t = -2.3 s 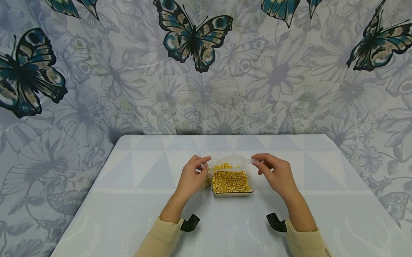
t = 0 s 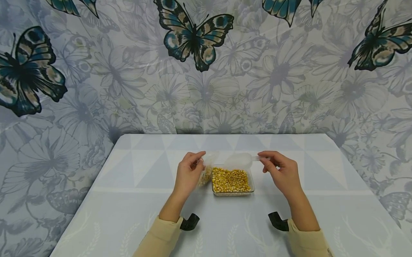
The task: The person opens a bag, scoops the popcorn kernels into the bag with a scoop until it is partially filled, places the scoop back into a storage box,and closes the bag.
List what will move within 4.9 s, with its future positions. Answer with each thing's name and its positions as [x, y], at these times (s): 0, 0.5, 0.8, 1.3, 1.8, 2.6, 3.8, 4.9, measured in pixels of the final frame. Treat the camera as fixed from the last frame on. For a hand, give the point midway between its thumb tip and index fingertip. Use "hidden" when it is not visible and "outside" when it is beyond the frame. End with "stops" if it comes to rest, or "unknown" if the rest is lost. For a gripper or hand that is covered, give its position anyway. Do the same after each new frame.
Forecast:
translucent plastic scoop: [240, 161] [240, 167] [242, 169] [244, 171] [245, 171] [243, 170] [239, 173] [238, 174]
right hand: [261, 158] [259, 161] [260, 162] [260, 164] [263, 165] [263, 167] [254, 173] [253, 174]

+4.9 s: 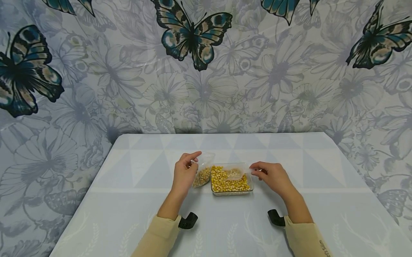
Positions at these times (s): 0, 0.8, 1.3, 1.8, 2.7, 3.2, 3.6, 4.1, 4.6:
translucent plastic scoop: [238, 173] [240, 174] [239, 173] [237, 172] [237, 169] [239, 166] [238, 163] [238, 161] [235, 162]
left hand: [198, 158] [199, 159] [199, 159] [200, 160] [200, 160] [201, 161] [203, 161] [205, 161] [206, 162]
right hand: [252, 173] [254, 171] [255, 170] [256, 169] [258, 166] [260, 163] [262, 161] [261, 160] [259, 160]

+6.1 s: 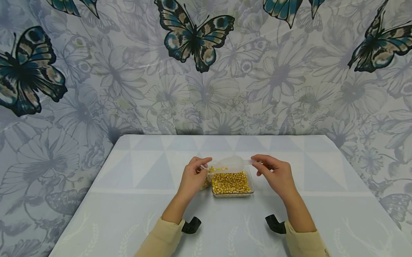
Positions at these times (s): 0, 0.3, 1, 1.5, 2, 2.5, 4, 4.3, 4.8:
translucent plastic scoop: [232, 165] [232, 164] [235, 162] [241, 161] [240, 170] [245, 172] [242, 174] [241, 174] [239, 176]
right hand: [254, 162] [255, 161] [259, 160] [264, 158] [260, 162] [263, 164] [258, 171] [257, 172] [254, 174]

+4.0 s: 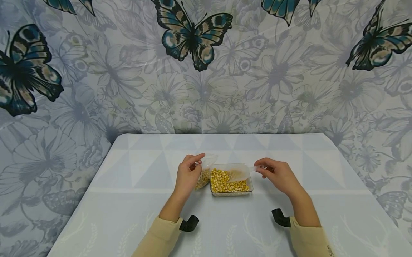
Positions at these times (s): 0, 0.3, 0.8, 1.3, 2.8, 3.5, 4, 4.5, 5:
translucent plastic scoop: [241, 173] [240, 173] [237, 175] [236, 175] [238, 175] [237, 174] [237, 172] [237, 168] [237, 163]
right hand: [256, 169] [255, 171] [252, 173] [250, 173] [254, 171] [256, 168] [257, 167] [259, 164] [261, 161]

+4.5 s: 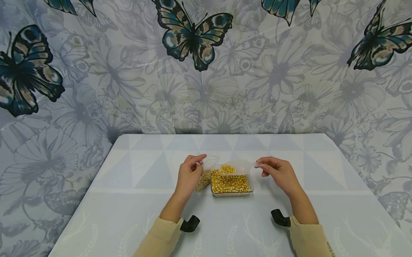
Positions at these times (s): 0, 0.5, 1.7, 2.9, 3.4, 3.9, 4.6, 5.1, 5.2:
translucent plastic scoop: [238, 168] [238, 163] [231, 160] [231, 160] [231, 161] [231, 162] [231, 161] [233, 160] [234, 159]
right hand: [260, 165] [261, 161] [254, 160] [253, 160] [253, 160] [252, 160] [253, 158] [256, 157] [258, 157]

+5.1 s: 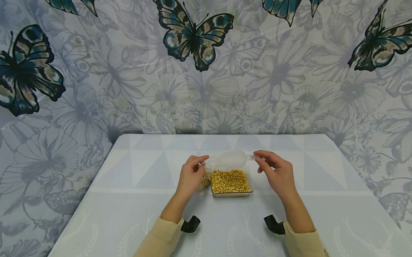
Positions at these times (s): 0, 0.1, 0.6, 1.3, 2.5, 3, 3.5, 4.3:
translucent plastic scoop: [234, 160] [235, 159] [240, 159] [241, 166] [248, 172] [248, 175] [246, 177] [242, 178]
right hand: [256, 157] [258, 157] [263, 156] [261, 160] [266, 165] [264, 168] [261, 173] [256, 176]

